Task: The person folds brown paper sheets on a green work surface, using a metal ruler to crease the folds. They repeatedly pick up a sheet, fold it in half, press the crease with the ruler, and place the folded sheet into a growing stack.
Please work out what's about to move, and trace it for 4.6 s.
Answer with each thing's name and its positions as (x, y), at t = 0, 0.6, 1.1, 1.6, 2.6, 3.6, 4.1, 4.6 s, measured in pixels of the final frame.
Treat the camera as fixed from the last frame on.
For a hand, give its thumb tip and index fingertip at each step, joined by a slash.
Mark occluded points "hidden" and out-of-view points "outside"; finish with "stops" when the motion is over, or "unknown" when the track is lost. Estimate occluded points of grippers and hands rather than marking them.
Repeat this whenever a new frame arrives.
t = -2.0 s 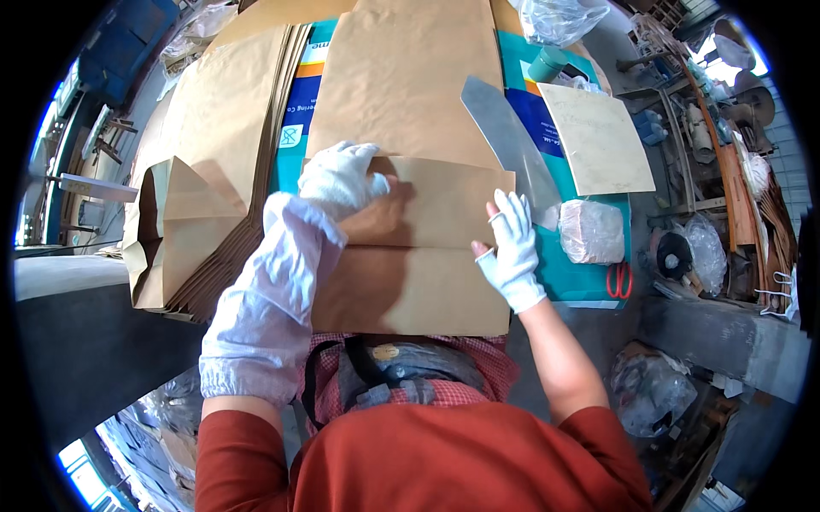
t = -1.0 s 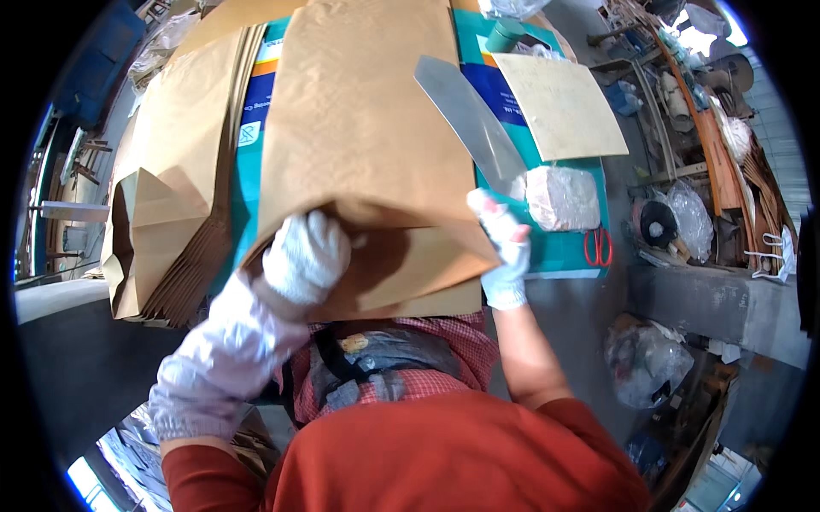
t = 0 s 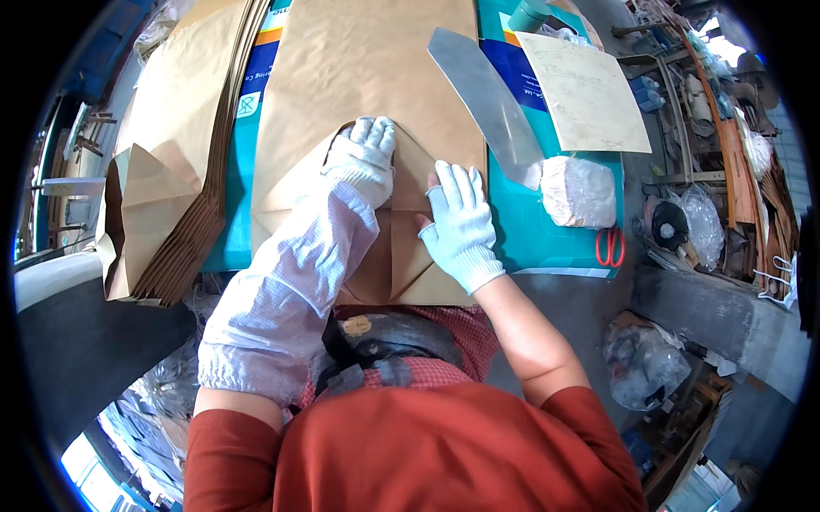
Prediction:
flat metal ruler with pointed ends: (488, 105) (488, 105) (488, 105) (400, 122) (366, 208) (367, 205) (367, 204) (375, 173)
left hand: (384, 169)/(384, 124) (317, 229)/(299, 179) (332, 227)/(311, 171) (362, 205)/(343, 146) (300, 259)/(302, 220) (299, 254)/(305, 217) (309, 247)/(317, 228) (328, 203)/(308, 148)
right hand: (422, 221)/(434, 180) (394, 198)/(412, 151) (448, 140)/(462, 120) (474, 115)/(474, 121) (375, 232)/(373, 185) (371, 231)/(373, 180) (433, 241)/(421, 237) (418, 215)/(451, 160)

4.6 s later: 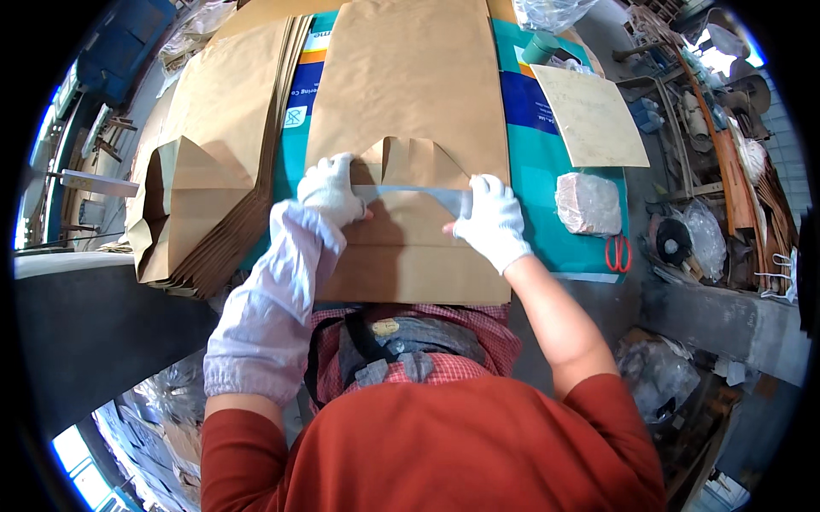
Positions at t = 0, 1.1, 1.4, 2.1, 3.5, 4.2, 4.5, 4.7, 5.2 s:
flat metal ruler with pointed ends: (407, 189) (452, 135) (504, 129) stops
brown paper bag: (410, 131) (416, 121) (397, 116) (234, 148) (220, 131) stops
brown paper bag: hidden hidden hidden (380, 131) (400, 119) (407, 119) stops
left hand: (366, 214)/(348, 162) (319, 209)/(312, 203) (283, 181)/(285, 177) (133, 240)/(129, 226) (295, 228)/(310, 216) (318, 186)/(309, 197) (403, 222)/(411, 165) (376, 220)/(367, 170) (373, 160)/(364, 136)
right hand: (447, 227)/(476, 179) (496, 159)/(512, 141) (478, 219)/(485, 202) (279, 224)/(275, 196) (497, 212)/(503, 212) (459, 209)/(469, 173) (402, 206)/(407, 164) (437, 211)/(447, 169) (471, 227)/(482, 195)

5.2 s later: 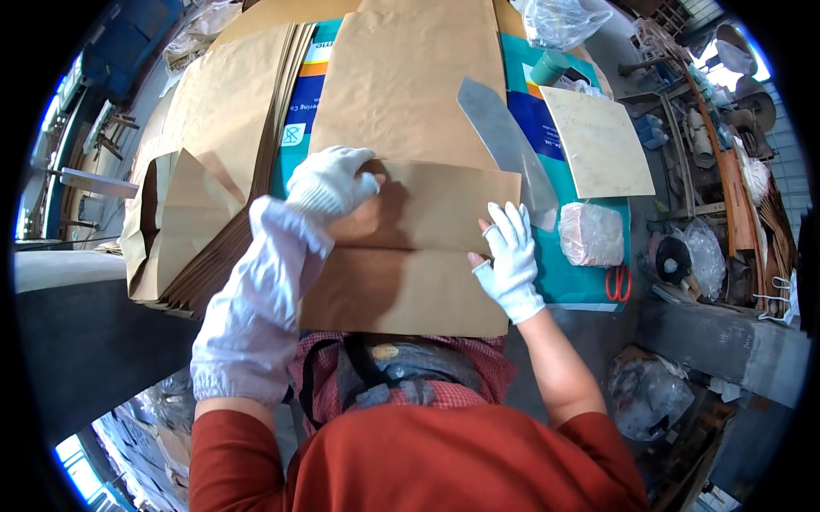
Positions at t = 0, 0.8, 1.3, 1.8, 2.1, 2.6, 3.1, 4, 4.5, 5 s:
flat metal ruler with pointed ends: (509, 150) (509, 150) (509, 150) (509, 150) (509, 150) (509, 150) (509, 150) (403, 252) (392, 250) (390, 249)
brown paper bag: (407, 137) (414, 141) (424, 156) (416, 150) (412, 151) (410, 151) (404, 155) (398, 153) (393, 153) (403, 154)
left hand: (372, 185)/(363, 159) (356, 167)/(357, 139) (401, 305)/(401, 283) (411, 265)/(415, 239) (421, 210)/(423, 168) (319, 243)/(329, 214) (369, 266)/(354, 216) (333, 285)/(305, 242) (346, 293)/(346, 257) (345, 294)/(349, 258)
right hand: (471, 256)/(483, 224) (409, 282)/(406, 267) (541, 262)/(499, 233) (458, 265)/(472, 222) (452, 265)/(467, 226) (425, 241)/(440, 196) (431, 232)/(442, 194) (459, 230)/(464, 226) (447, 224)/(451, 218) (447, 229)/(454, 219)

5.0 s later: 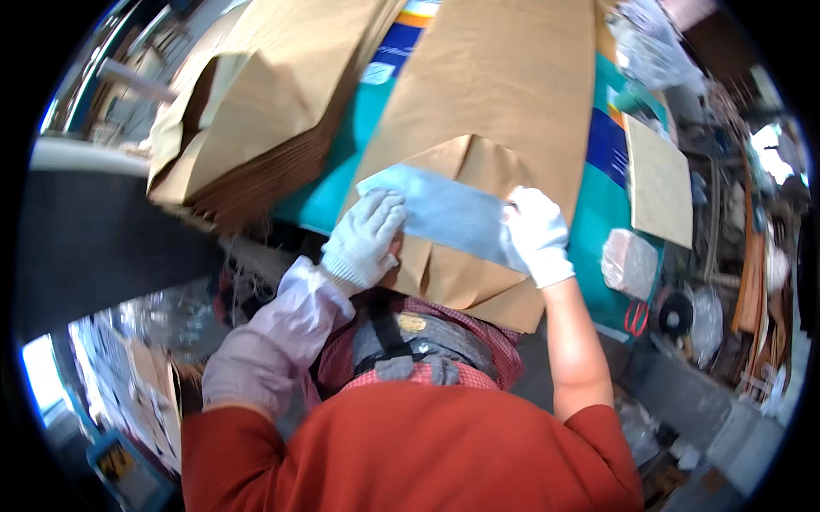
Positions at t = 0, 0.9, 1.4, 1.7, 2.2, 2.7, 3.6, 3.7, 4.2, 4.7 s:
flat metal ruler with pointed ends: (445, 215) (451, 215) (462, 192) (464, 190) (455, 214) (512, 147) (554, 152) stops
brown paper bag: (480, 125) (480, 130) (475, 129) (476, 123) (476, 124) (480, 119) (286, 88) (284, 87) (280, 64) (280, 64)
brown paper bag: hidden hidden hidden hidden hidden hidden (451, 110) (451, 110) (479, 140) (481, 142)
left hand: (382, 251)/(398, 213) (383, 254)/(406, 226) (405, 225)/(399, 192) (418, 193)/(414, 149) (442, 237)/(460, 194) (358, 185)/(357, 178) (200, 145)/(188, 149) (175, 158)/(169, 157) (370, 191)/(383, 157) (337, 192)/(365, 171)
right hand: (499, 212)/(508, 204) (496, 233)/(491, 219) (494, 252)/(515, 238) (499, 217)/(533, 195) (470, 249)/(485, 205) (556, 180)/(572, 169) (310, 152)/(305, 138) (318, 182)/(318, 152) (554, 240)/(556, 242) (538, 258)/(543, 248)

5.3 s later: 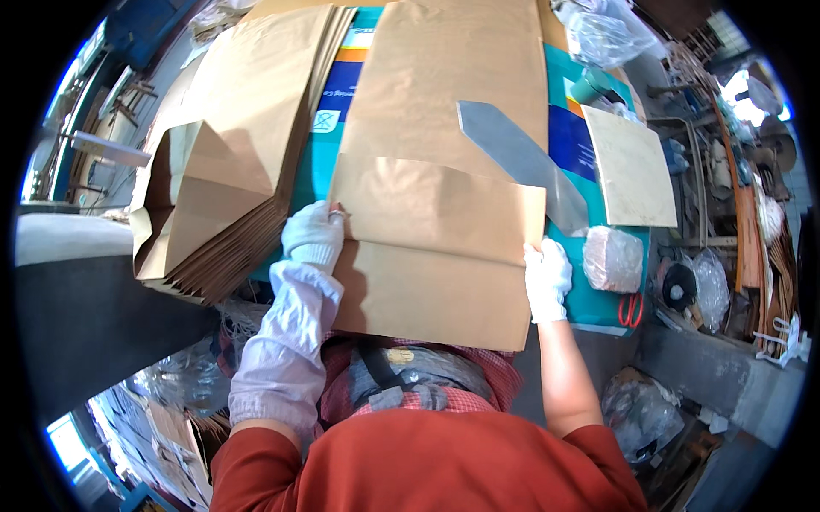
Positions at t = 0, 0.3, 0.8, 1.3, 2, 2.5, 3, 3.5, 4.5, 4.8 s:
brown paper bag: (442, 138) (440, 139) (448, 142) (449, 137) (459, 144) (466, 160) (453, 152) (451, 153) (440, 160) (438, 163)
left hand: (337, 206)/(325, 214) (339, 202)/(328, 209) (416, 253)/(422, 196) (412, 180)/(400, 157) (398, 159)/(391, 144) (432, 312)/(438, 292) (439, 231)/(448, 198) (455, 223)/(451, 203) (376, 272)/(384, 229) (378, 272)/(386, 233)
right hand: (524, 248)/(538, 251) (489, 242)/(501, 206) (437, 236)/(447, 195) (492, 259)/(508, 223) (434, 290)/(433, 277) (568, 272)/(525, 243) (478, 267)/(499, 228) (480, 265)/(500, 231) (456, 240)/(473, 204) (406, 275)/(408, 274)

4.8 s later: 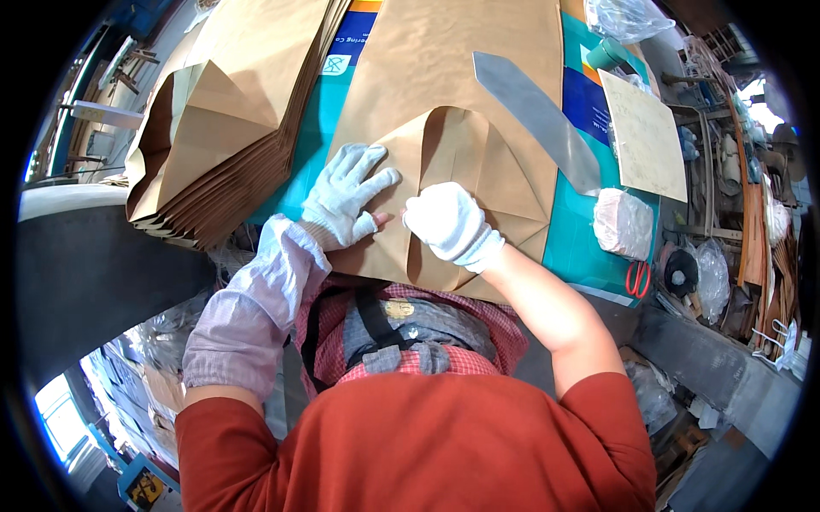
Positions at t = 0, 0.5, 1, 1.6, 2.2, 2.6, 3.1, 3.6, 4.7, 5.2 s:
flat metal ruler with pointed ends: (539, 118) (539, 118) (437, 209) (424, 199) (445, 199) (445, 200) (439, 197) (450, 167) (514, 112) (539, 120)
brown paper bag: (451, 105) (442, 110) (446, 98) (440, 101) (470, 110) (467, 114) (456, 107) (456, 105) (452, 91) (232, 32)
left hand: (382, 218)/(393, 177) (387, 227)/(395, 168) (404, 217)/(382, 158) (368, 235)/(378, 199) (356, 235)/(377, 198) (354, 237)/(375, 201) (374, 217)/(380, 209) (398, 175)/(384, 129) (332, 176)/(327, 167) (123, 100)/(123, 98)
right hand: (411, 221)/(414, 220) (521, 137)/(536, 117) (506, 190)/(514, 188) (477, 176)/(484, 177) (435, 230)/(447, 177) (431, 231)/(445, 178) (495, 247)/(493, 234) (482, 192)/(515, 170) (533, 170)/(548, 152) (315, 84)/(305, 61)

